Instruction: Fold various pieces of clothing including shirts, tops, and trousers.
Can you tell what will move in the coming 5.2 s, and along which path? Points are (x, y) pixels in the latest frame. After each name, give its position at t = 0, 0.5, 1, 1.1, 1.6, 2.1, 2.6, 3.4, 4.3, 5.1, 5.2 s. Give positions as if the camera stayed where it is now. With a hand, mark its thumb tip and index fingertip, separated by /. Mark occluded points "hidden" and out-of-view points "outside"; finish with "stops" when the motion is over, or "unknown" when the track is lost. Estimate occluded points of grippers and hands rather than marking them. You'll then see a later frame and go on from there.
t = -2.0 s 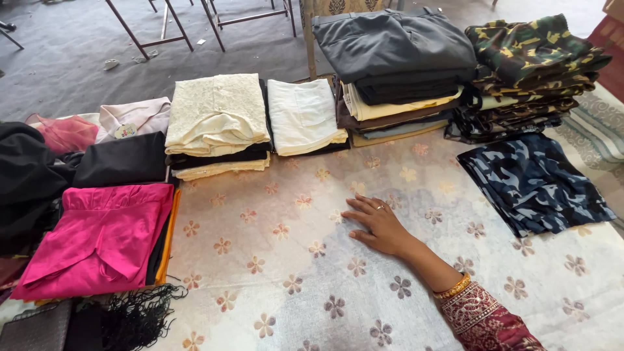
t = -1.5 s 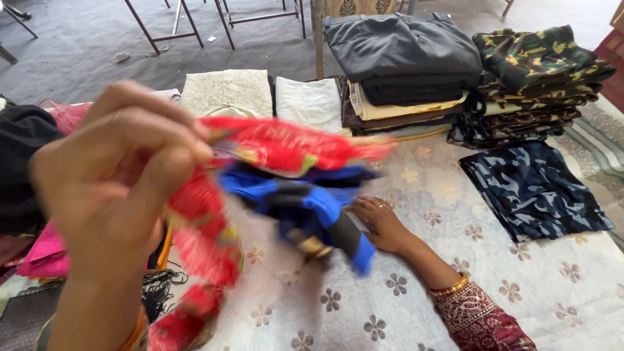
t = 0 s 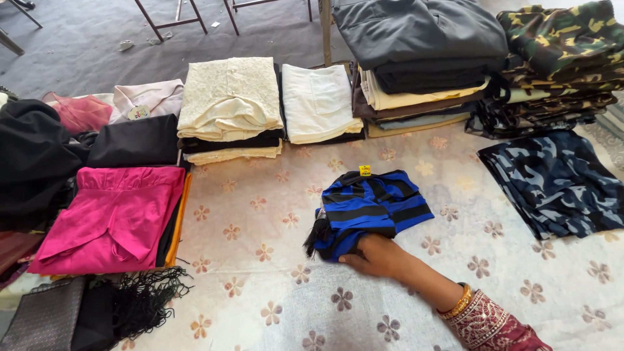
blue and black striped T-shirt: (372, 210) (366, 210) (360, 215) (360, 215) (358, 213) (449, 200) (431, 180) (325, 239) (317, 199) stops
right hand: (342, 261)/(355, 257) (341, 264)/(354, 259) (374, 275)/(371, 259) (389, 231)/(384, 223) (397, 185)/(399, 184) (539, 149)/(540, 148) (377, 100)/(378, 88) (400, 172)/(402, 160) (390, 160)/(397, 140) (422, 237)/(420, 233) (429, 234)/(426, 234)

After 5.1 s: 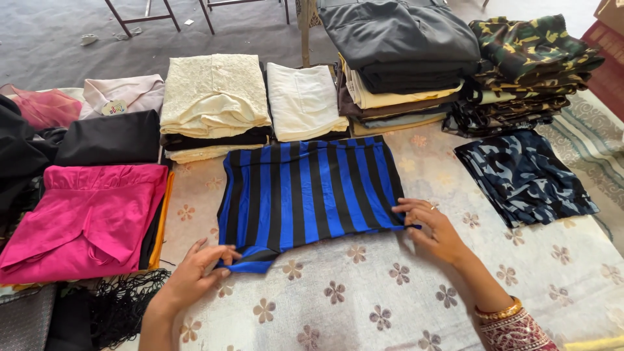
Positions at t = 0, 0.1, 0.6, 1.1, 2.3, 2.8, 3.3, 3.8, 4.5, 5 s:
blue and black striped T-shirt: (312, 195) (313, 196) (313, 186) (323, 206) (326, 211) (325, 215) (325, 215) (323, 210) stops
left hand: (230, 272)/(231, 262) (227, 268)/(227, 265) (237, 236)/(228, 195) (224, 266)/(242, 229) (247, 166)/(234, 166) (237, 205)/(240, 200) (242, 196)/(231, 191) (241, 183)/(236, 173) (249, 214)/(248, 208) (266, 218)/(266, 204)
right hand: (411, 230)/(409, 226) (417, 227)/(414, 227) (394, 216)/(391, 182) (425, 218)/(418, 208) (381, 163)/(380, 159) (388, 163)/(387, 163) (390, 158)/(391, 148) (389, 162)/(388, 151) (393, 171)/(390, 167) (383, 180)/(382, 173)

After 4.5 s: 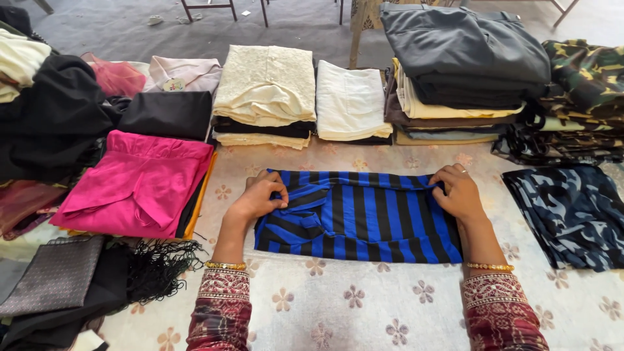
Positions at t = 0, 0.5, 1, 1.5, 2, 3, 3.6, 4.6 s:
blue and black striped T-shirt: (359, 215) (359, 215) (359, 219) (358, 219) (360, 217) (360, 217) (360, 217) (344, 219)
left hand: (284, 208)/(284, 202) (300, 215)/(303, 201) (291, 210)/(290, 202) (331, 215)/(329, 183) (292, 174)/(297, 164) (293, 177)/(295, 168) (343, 207)/(349, 183) (439, 251)/(446, 250)
right hand: (436, 189)/(434, 185) (425, 197)/(425, 190) (430, 190)/(435, 190) (372, 213)/(370, 186) (417, 191)/(419, 170) (417, 189)/(420, 168) (443, 198)/(449, 181) (433, 188)/(439, 177)

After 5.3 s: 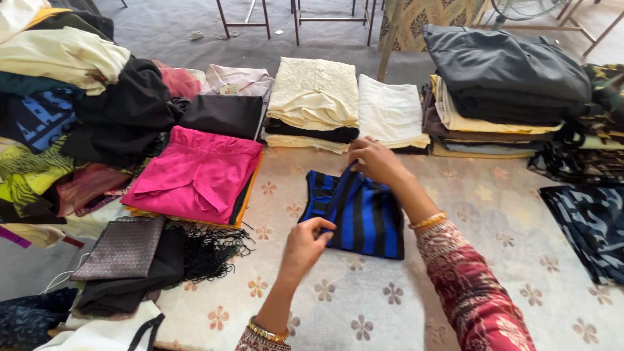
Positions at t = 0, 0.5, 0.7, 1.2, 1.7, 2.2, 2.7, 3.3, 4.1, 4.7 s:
blue and black striped T-shirt: (359, 214) (343, 214) (343, 214) (350, 213) (428, 186) (413, 220) (406, 230) stops
left hand: (332, 233)/(331, 225) (306, 232)/(295, 214) (312, 229)/(293, 225) (314, 217)/(307, 212) (386, 168)/(391, 154) (362, 233)/(381, 233) (412, 205)/(409, 181) (401, 232)/(408, 208) (383, 220)/(387, 206) (388, 221)/(388, 209)
right hand: (356, 166)/(351, 162) (317, 173)/(312, 167) (317, 178)/(311, 170) (387, 173)/(384, 160) (491, 185)/(494, 169) (453, 271)/(448, 255) (412, 211)/(422, 183) (441, 221)/(449, 198) (446, 223)/(447, 203) (460, 260)/(451, 230)

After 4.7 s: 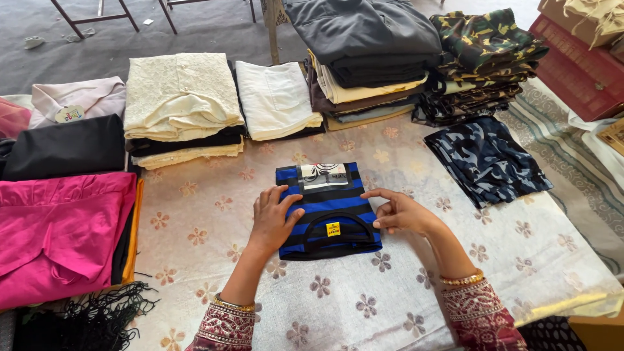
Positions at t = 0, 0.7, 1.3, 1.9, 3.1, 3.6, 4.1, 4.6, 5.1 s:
blue and black striped T-shirt: (327, 211) (326, 210) (329, 211) (329, 211) (328, 214) (328, 212) (330, 215) (328, 220) (303, 250)
left hand: (302, 210)/(300, 198) (289, 257)/(296, 240) (300, 232)/(286, 232) (332, 197)/(322, 167) (297, 242)/(280, 240) (298, 236)/(292, 219) (295, 242)/(300, 219) (293, 245)/(295, 212) (265, 274)/(263, 230)
right hand: (374, 226)/(361, 199) (377, 252)/(366, 234) (367, 221)/(365, 214) (326, 197)/(324, 169) (372, 259)/(372, 238) (366, 243)/(372, 220) (367, 247)/(364, 223) (363, 260)/(356, 213) (345, 276)/(328, 220)

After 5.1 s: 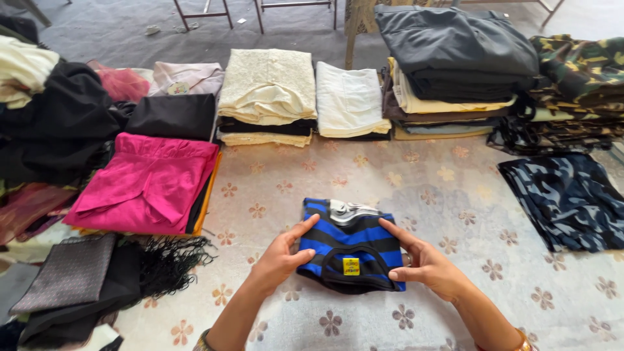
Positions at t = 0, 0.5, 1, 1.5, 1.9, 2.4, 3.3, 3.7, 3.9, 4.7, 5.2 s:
blue and black striped T-shirt: (349, 246) (283, 236) (299, 272) (535, 239) (554, 206) (550, 309) (530, 322) stops
folded blue camouflage garment: (567, 201) (567, 201) (567, 201) (567, 201) (567, 201) (567, 201) (573, 198) (580, 201) (596, 207) outside (611, 50)
left hand: (313, 256)/(318, 217) (245, 278)/(237, 236) (277, 299)/(278, 258) (516, 242)/(517, 201) (544, 222)/(535, 188) (546, 348)/(533, 293) (538, 186)/(503, 165) (544, 171)/(527, 166) (551, 179)/(538, 161) (603, 18)/(596, 16) (591, 84)/(595, 51)
right hand: (390, 278)/(382, 221) (327, 271)/(315, 215) (350, 301)/(335, 240) (616, 270)/(597, 208) outside outside (606, 227)/(621, 221) outside outside outside outside

